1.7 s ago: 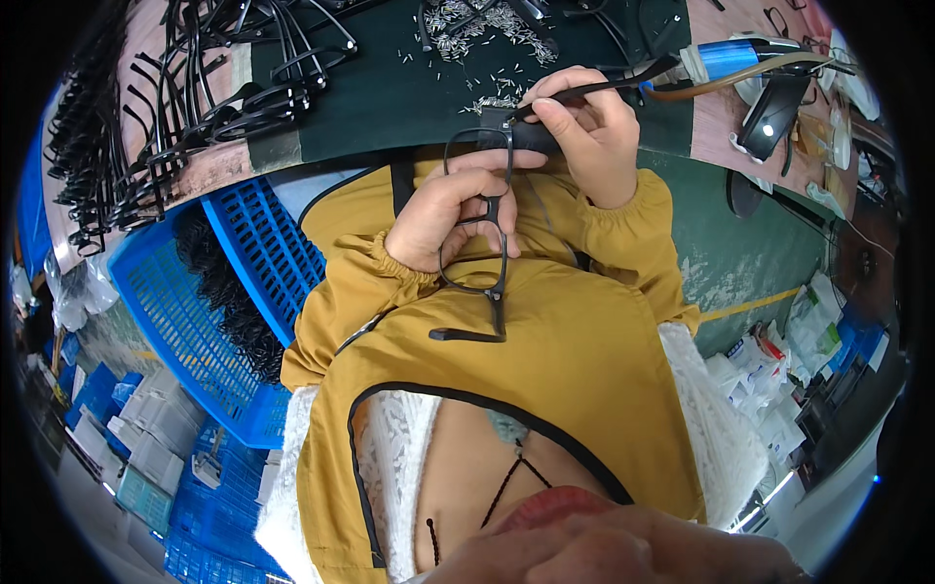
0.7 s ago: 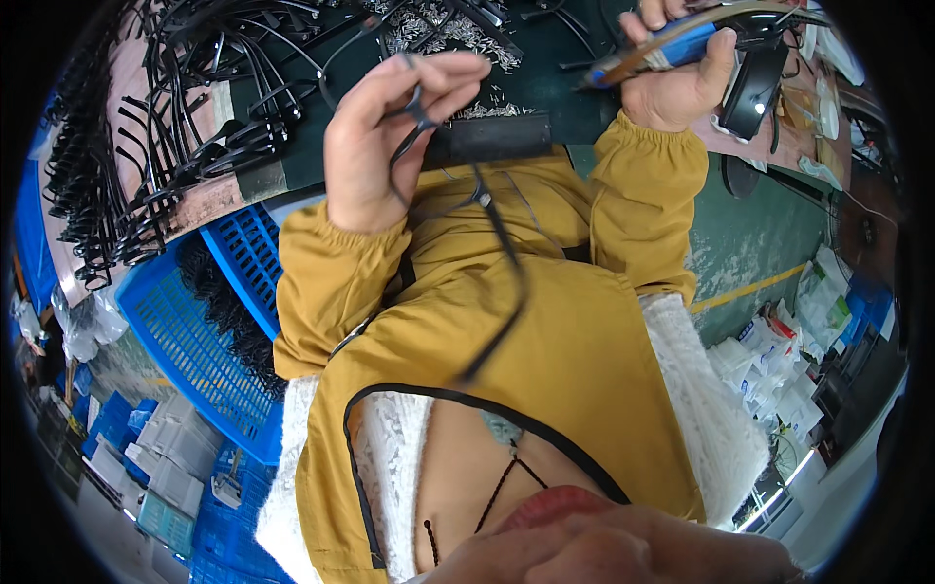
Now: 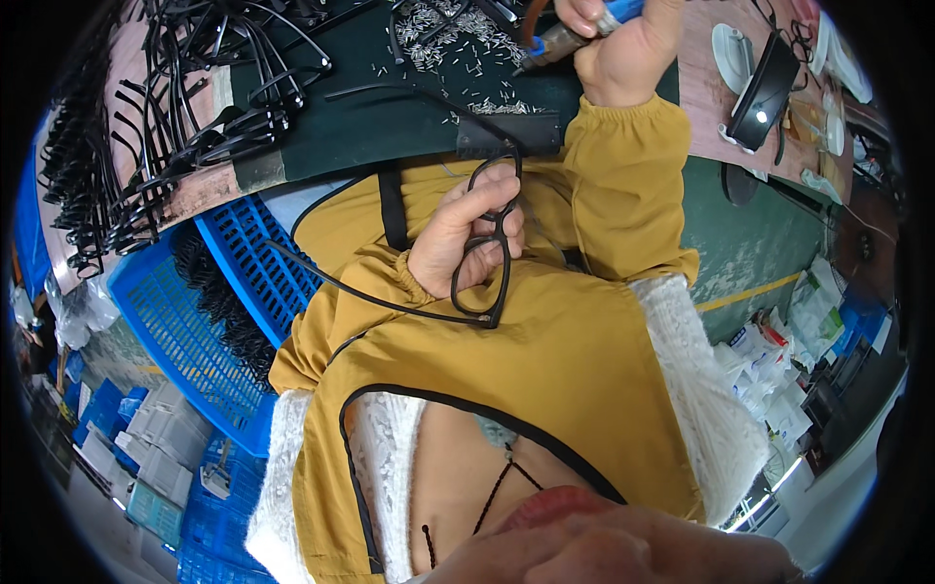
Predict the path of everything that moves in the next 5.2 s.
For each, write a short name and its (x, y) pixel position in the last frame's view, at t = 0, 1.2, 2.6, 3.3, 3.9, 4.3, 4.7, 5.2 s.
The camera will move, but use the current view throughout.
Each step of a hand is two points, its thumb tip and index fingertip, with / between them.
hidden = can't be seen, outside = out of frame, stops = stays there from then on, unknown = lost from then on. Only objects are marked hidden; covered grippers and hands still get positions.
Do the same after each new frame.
black eyeglass frame: (495, 231) (495, 231) (454, 216) (457, 223) (448, 219) (441, 218) (447, 211) (435, 206)
blue electric screwdriver: (619, 9) (632, 78) (631, 58) (632, 62) (623, 61) (608, 51) (659, 60) (673, 79)
left hand: (506, 178)/(513, 177) (501, 171)/(528, 173) (481, 188)/(489, 174) (478, 196)/(491, 189) (484, 191)/(484, 184) (482, 191)/(480, 183) (478, 197)/(484, 179) (472, 188)/(479, 173)
right hand: outside (643, 57)/(608, 61) outside (625, 3)/outside (613, 4)/outside outside/(590, 8) (672, 2)/outside (551, 172)/(549, 176)

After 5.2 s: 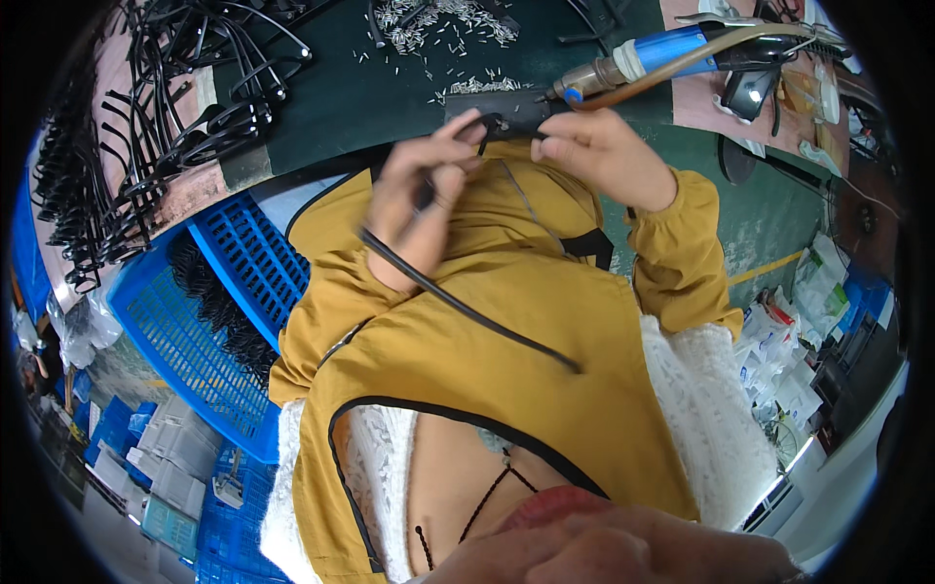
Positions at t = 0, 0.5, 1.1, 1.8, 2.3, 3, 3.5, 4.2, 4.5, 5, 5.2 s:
black eyeglass frame: (425, 190) (437, 202) (446, 209) (451, 209) (451, 209) (450, 204) (448, 209) (444, 200) (293, 242) (180, 295) (165, 242)
blue electric screwdriver: (669, 54) (669, 54) (669, 54) (669, 54) (663, 41) (624, 2) (590, 11) (579, 8) (678, 3) (688, 17) (682, 8)
left hand: (461, 167)/(468, 152) (471, 175)/(473, 159) (480, 176)/(482, 162) (482, 175)/(490, 163) (473, 174)/(484, 164) (477, 178)/(480, 162) (482, 176)/(478, 162) (480, 171)/(481, 159) (307, 205)/(274, 199) (187, 288)/(104, 265) (178, 240)/(100, 241)
right hand: (543, 149)/(542, 154) (548, 150)/(547, 161) (542, 153)/(545, 158) (538, 148)/(542, 149) (729, 41)/outside outside (647, 3)/outside outside outside (719, 7)/outside (713, 2)/outside

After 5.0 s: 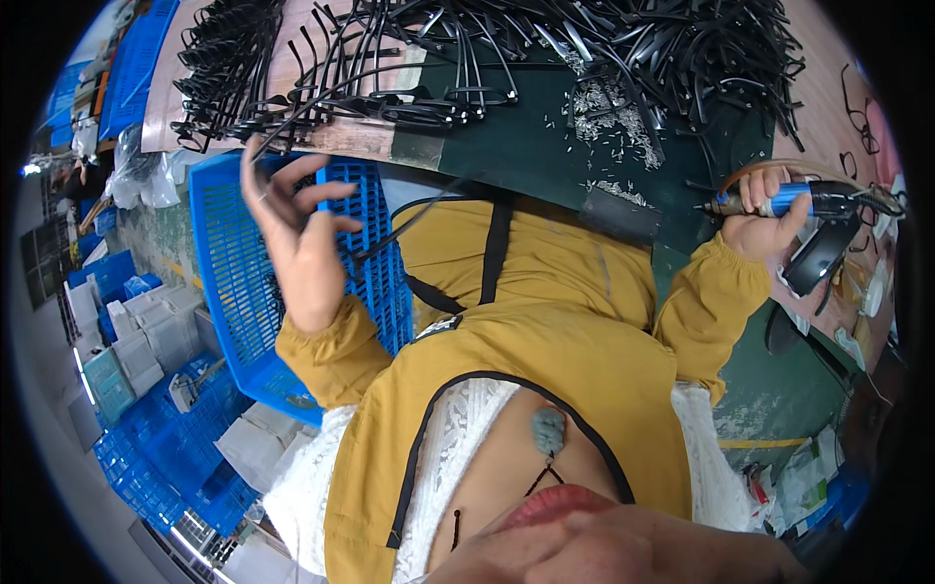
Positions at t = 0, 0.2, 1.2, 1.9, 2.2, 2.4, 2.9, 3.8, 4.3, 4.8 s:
black eyeglass frame: (314, 212) (317, 162) hidden hidden hidden hidden hidden hidden hidden hidden
left hand: (324, 211)/(255, 142) (329, 168)/(258, 121) (261, 118)/(251, 79) (275, 111)/(260, 98) (299, 103)/(293, 94) (281, 122)/(226, 106) (294, 32)/(268, 9) unknown
right hand: (810, 197)/(791, 165) (807, 191)/(788, 160) (793, 243)/(821, 224) (257, 30)/outside outside (279, 90)/(286, 64) (647, 236)/(634, 223) (709, 235)/(710, 231) (706, 227)/(714, 228) (890, 191)/(879, 171)

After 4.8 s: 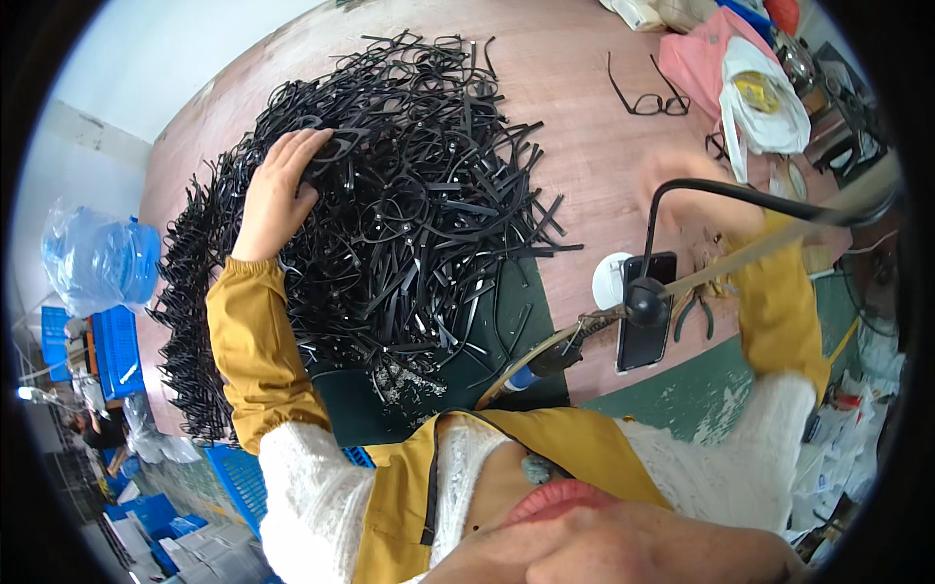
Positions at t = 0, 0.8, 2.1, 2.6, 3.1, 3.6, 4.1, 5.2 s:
bunch of black frame fronts: (343, 134) (404, 89) (342, 105) (341, 108) (347, 110) (311, 208) (256, 258) (256, 258)
left hand: (300, 184)/(327, 130) (418, 87)/(425, 59) (340, 122)/(348, 89) (342, 125)/(345, 93) (364, 117)/(370, 100) (314, 202)/(333, 155) (419, 162)/(422, 138) (473, 161)/(469, 152)
right hand: (661, 206)/(641, 197) (448, 40)/(453, 44) (404, 82)/(419, 81) (452, 103)/(448, 109) (476, 129)/(485, 117) (504, 136)/(497, 128) (472, 135)/(480, 117) (550, 150)/(533, 146)

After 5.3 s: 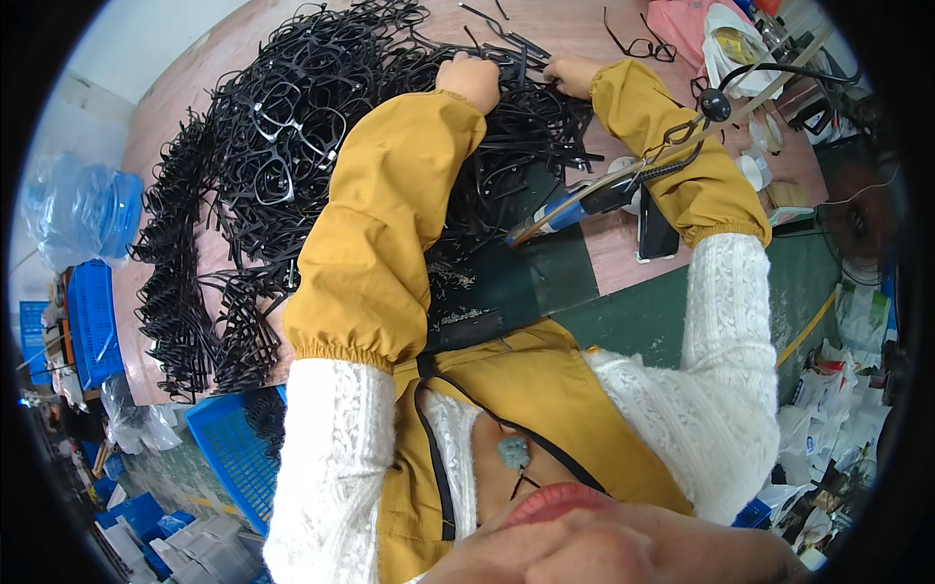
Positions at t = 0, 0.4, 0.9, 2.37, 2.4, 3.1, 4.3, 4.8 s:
black round eyeglass frame: hidden hidden hidden hidden hidden hidden (401, 368) (468, 328)
left hand: (491, 92)/(482, 83) (420, 25)/(422, 29) (290, 267)/(287, 246) (325, 209)/(308, 174) (316, 229)/(302, 195) (324, 182)/(312, 179) (358, 322)/(378, 355) (430, 293)/(466, 316)
right hand: (561, 81)/(547, 78) (567, 33)/(556, 23) (499, 0)/outside (704, 102)/(687, 99) (715, 134)/(696, 131) (511, 281)/(499, 284) (484, 300)/(473, 295) (530, 185)/(529, 185)

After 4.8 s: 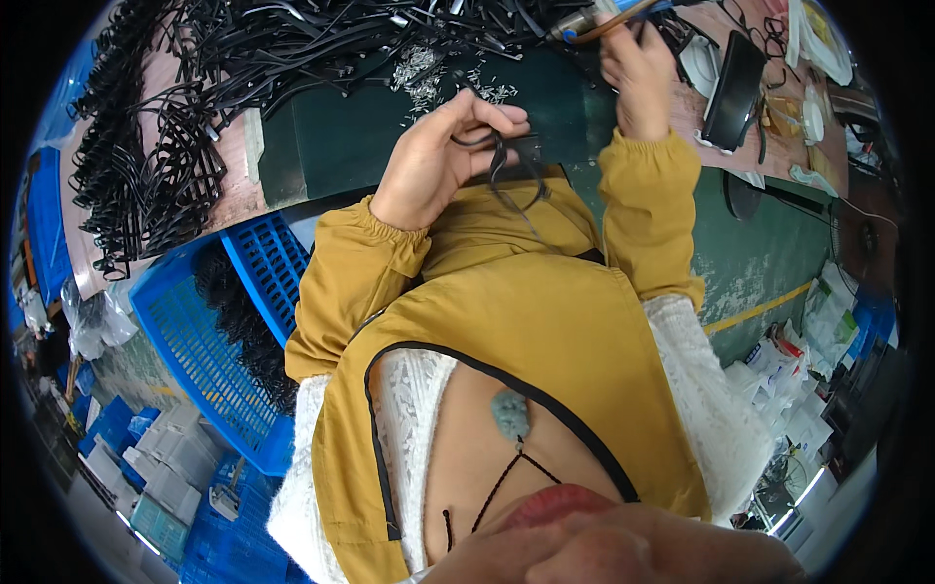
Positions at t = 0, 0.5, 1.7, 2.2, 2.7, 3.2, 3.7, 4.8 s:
blue electric screwdriver: (628, 6) (628, 6) (628, 6) (628, 6) (628, 6) (628, 6) (628, 6) (594, 107)
black round eyeglass frame: (500, 149) (439, 141) (472, 218) (343, 190) (453, 220) (475, 229) (472, 222) (501, 239)
black temple arm: hidden hidden (559, 118) (351, 172) (463, 214) (488, 231) (482, 234) (482, 251)
black temple arm: hidden hidden hidden hidden (538, 115) (538, 103) (476, 101) (427, 136)
left hand: (454, 94)/(500, 132) (426, 98)/(447, 113) (511, 216)/(465, 190) (317, 165)/(353, 147) (448, 175)/(495, 185) (482, 193)/(517, 183) (474, 184)/(512, 177) (500, 182)/(514, 186)
right hand: (616, 2)/(608, 6) (670, 78)/(655, 75) (505, 130)/(506, 122) (308, 40)/(312, 32) (503, 132)/(507, 125) (497, 135)/(496, 125) (518, 139)/(511, 122) (633, 86)/(572, 41)

